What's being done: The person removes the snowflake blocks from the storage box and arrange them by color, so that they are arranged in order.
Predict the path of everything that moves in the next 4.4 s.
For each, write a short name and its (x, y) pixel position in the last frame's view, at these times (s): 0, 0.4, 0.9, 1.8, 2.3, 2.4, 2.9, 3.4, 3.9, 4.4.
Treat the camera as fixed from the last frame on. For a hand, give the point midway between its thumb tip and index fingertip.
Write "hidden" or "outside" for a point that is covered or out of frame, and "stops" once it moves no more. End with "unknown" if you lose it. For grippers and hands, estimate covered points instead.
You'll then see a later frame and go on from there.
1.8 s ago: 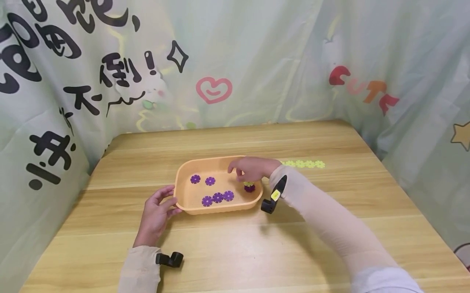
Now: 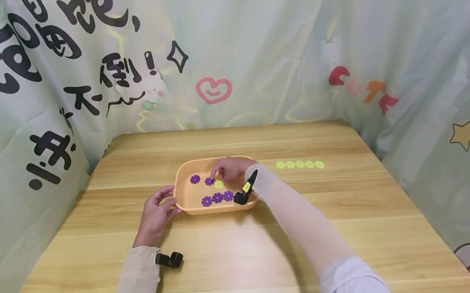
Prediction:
yellow snowflake block: (219, 185) (219, 184) (218, 184) (221, 185) (223, 178) (224, 177) (225, 174) (230, 167) (237, 161) (250, 154)
right hand: (223, 179) (221, 185) (221, 186) (227, 187) (224, 183) (224, 182) (226, 177) (230, 170) (239, 164) (252, 158)

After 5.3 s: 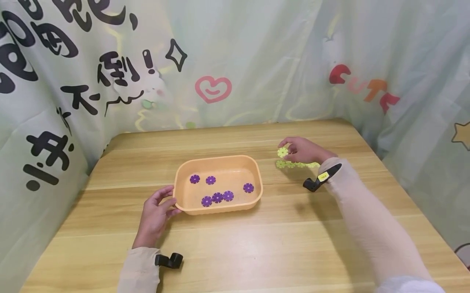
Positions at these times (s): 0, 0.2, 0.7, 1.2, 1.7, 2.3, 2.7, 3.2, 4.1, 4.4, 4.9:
yellow snowflake block: (283, 152) (289, 152) (307, 155) (320, 158) (330, 159) (331, 162) stops
right hand: (286, 154) (293, 155) (311, 157) (324, 160) (334, 161) (335, 164) (335, 165) (334, 164) (310, 150) (297, 149) (271, 150)

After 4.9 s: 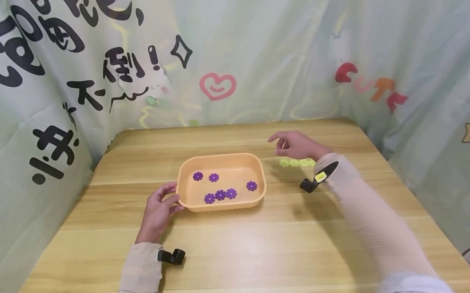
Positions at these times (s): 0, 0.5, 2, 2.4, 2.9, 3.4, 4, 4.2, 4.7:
purple snowflake block: (214, 177) (214, 177) (214, 177) (216, 179) (218, 183) (215, 177) (226, 167) (232, 163) (245, 157)
right hand: (275, 148) (250, 154) (216, 178) (221, 181) (223, 185) (216, 182) (225, 170) (230, 166) (245, 160)

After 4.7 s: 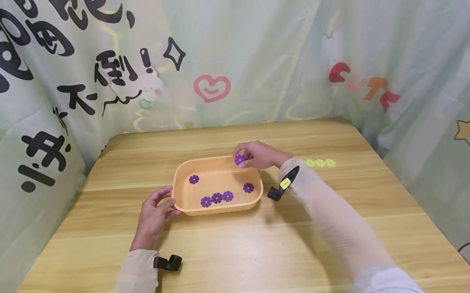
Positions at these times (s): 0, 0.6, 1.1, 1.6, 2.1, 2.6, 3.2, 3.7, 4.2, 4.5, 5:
purple snowflake block: (240, 160) (261, 158) (274, 167) (283, 174) stops
right hand: (241, 162) (263, 160) (278, 168) (286, 175) (287, 176) (287, 177) (282, 174) (265, 165) (244, 160) (231, 160) (213, 169)

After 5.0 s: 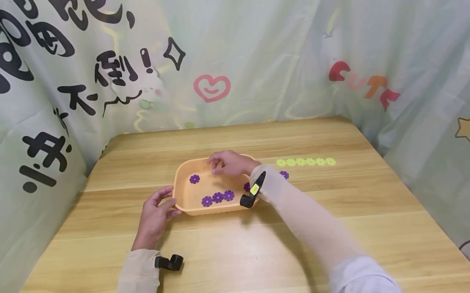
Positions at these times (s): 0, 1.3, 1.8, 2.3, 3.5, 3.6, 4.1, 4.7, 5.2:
purple snowflake block: (195, 179) (201, 183) (203, 185) (207, 177) (251, 156) (256, 155) (283, 158) (294, 172) (293, 175)
right hand: (213, 169) (203, 184) (206, 188) (206, 183) (252, 158) (258, 157) (287, 159) (297, 173) (296, 176)

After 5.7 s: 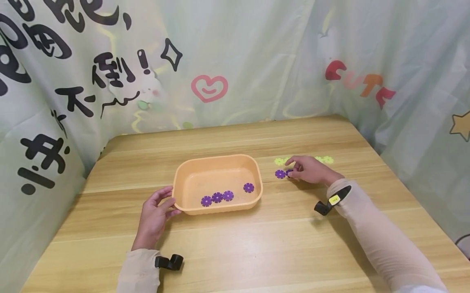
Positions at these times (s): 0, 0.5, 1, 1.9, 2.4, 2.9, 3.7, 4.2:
purple snowflake block: (228, 195) (228, 195) (228, 195) (228, 195) (228, 195) (219, 188) (218, 185) (220, 185)
right hand: (292, 171) (275, 162) (251, 158) (226, 181) (226, 190) (222, 186) stops

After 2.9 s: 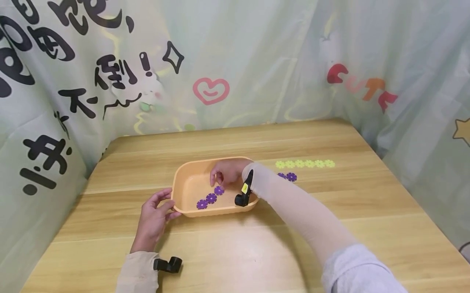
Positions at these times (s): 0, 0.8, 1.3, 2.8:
purple snowflake block: (219, 190) (218, 187) (221, 187) (264, 158)
right hand: (222, 188) (223, 189) (225, 188) (266, 160)

